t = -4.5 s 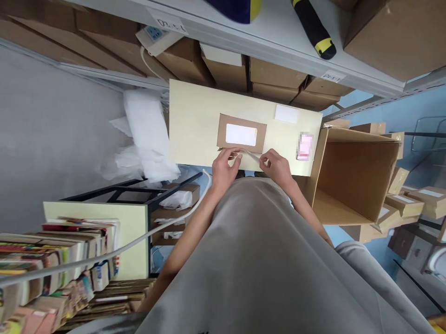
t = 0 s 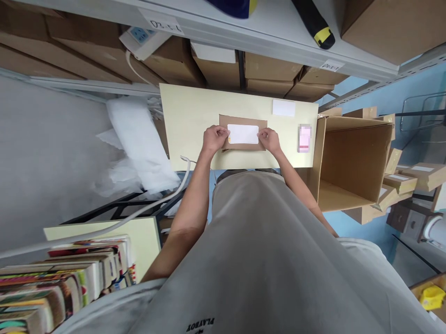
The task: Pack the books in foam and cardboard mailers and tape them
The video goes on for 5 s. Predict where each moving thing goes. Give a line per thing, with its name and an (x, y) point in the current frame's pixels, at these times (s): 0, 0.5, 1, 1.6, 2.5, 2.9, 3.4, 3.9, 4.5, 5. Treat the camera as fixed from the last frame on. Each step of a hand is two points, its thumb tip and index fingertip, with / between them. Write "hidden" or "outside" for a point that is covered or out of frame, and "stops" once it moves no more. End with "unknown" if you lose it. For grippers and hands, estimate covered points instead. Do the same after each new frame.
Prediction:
left hand: (228, 133)/(228, 134) (228, 132)/(228, 134) (229, 132)/(228, 133) (228, 133)/(228, 134) (227, 133)/(227, 133) (228, 133)/(227, 133) (227, 133)/(228, 133) (235, 133)/(228, 134) (230, 134)/(227, 134) (226, 137)/(218, 122)
right hand: (258, 134)/(259, 137) (259, 133)/(259, 136) (258, 133)/(259, 136) (258, 134)/(258, 136) (258, 134)/(257, 136) (259, 134)/(256, 136) (260, 135)/(256, 136) (256, 134)/(255, 133) (229, 148)/(232, 131) (222, 149)/(226, 130)

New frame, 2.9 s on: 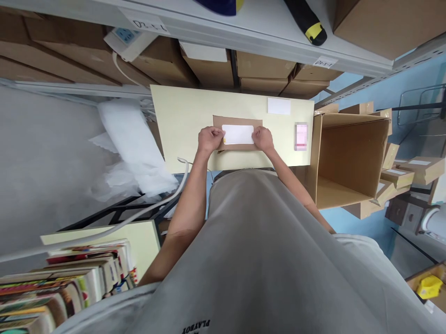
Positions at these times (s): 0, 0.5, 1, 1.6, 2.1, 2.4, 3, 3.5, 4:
small taped cardboard mailer: (238, 134) (238, 134) (238, 134) (238, 134) (238, 134) (237, 134) (237, 136) (237, 134) (255, 162)
left hand: (223, 133)/(223, 134) (222, 134)/(223, 134) (230, 133)/(223, 134) (225, 135)/(222, 134) (221, 137)/(212, 123) (220, 138)/(215, 124) (221, 139)/(215, 124) (220, 148)/(217, 143) (237, 149)/(234, 149)
right hand: (255, 134)/(252, 136) (255, 134)/(252, 136) (251, 133)/(250, 132) (224, 149)/(227, 131) (217, 150)/(221, 130) (218, 160)/(220, 140) (245, 158)/(257, 136) (251, 154)/(256, 148) (275, 166)/(274, 172)

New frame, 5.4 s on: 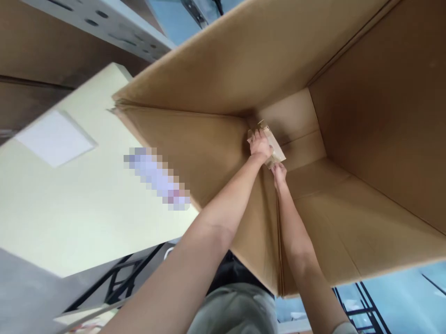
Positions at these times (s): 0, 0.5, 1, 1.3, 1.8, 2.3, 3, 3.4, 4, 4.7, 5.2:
small taped cardboard mailer: (269, 146) (259, 136) (259, 136) hidden hidden hidden hidden hidden hidden hidden hidden
left hand: (268, 148)/(261, 128) (278, 160)/(278, 154) (260, 232)/(268, 228) outside outside outside outside outside outside outside outside

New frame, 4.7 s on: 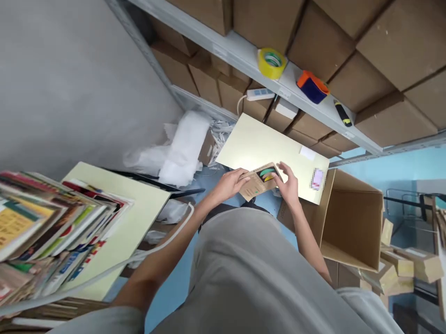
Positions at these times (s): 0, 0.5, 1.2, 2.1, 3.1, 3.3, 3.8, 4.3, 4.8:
tan book with colored semicircles: (261, 181) (280, 160) (279, 145) (291, 137) (293, 141) (289, 146) (291, 145) (293, 146) (287, 146)
left hand: (251, 178)/(251, 177) (274, 161)/(268, 162) (270, 145)/(271, 152) (282, 135)/(276, 135) (292, 149)/(288, 144) (280, 139)/(274, 140) (285, 143)/(278, 143) (287, 146)/(279, 139) (285, 142)/(277, 144)
right hand: (273, 173)/(277, 164) (288, 162)/(283, 163) (286, 147)/(282, 150) (298, 139)/(292, 144) (298, 143)/(290, 145) (301, 147)/(292, 150) (302, 147)/(300, 148) (301, 148)/(296, 150) (298, 149)/(297, 150)

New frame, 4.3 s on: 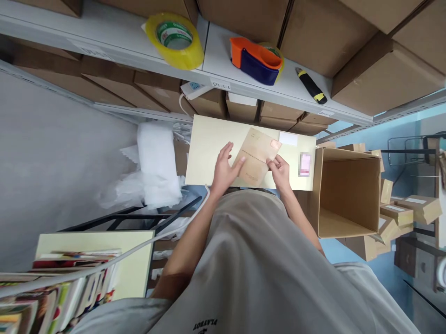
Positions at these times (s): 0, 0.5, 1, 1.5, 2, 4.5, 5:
tan book with colored semicircles: (256, 156) (249, 157) (250, 159) (252, 160) (254, 160) (239, 162) (248, 165)
left hand: (247, 158)/(240, 146) (242, 156)/(240, 153) (239, 153)/(233, 147) (244, 160)/(239, 159) (238, 159)/(240, 155) (234, 168)/(243, 177) (235, 153)/(237, 161)
right hand: (265, 157)/(264, 156) (263, 158)/(267, 152) (260, 160)/(255, 161) (263, 161)/(263, 157) (270, 161)/(267, 158) (222, 171)/(230, 168) (261, 158)/(263, 166)

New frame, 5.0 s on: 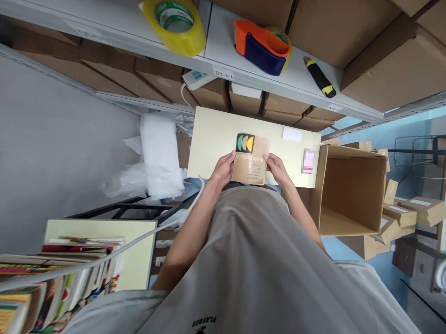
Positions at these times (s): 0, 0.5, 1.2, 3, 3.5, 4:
tan book with colored semicircles: (250, 160) (255, 162) (262, 158) (249, 155) (234, 155) (213, 132)
left hand: (237, 147)/(240, 156) (248, 163)/(240, 160) (247, 156)/(243, 149) unknown
right hand: (264, 153)/(265, 161) (268, 164)/(267, 160) (274, 160)/(272, 157) (235, 165)/(228, 163) (245, 157)/(244, 155) (222, 139)/(224, 136)

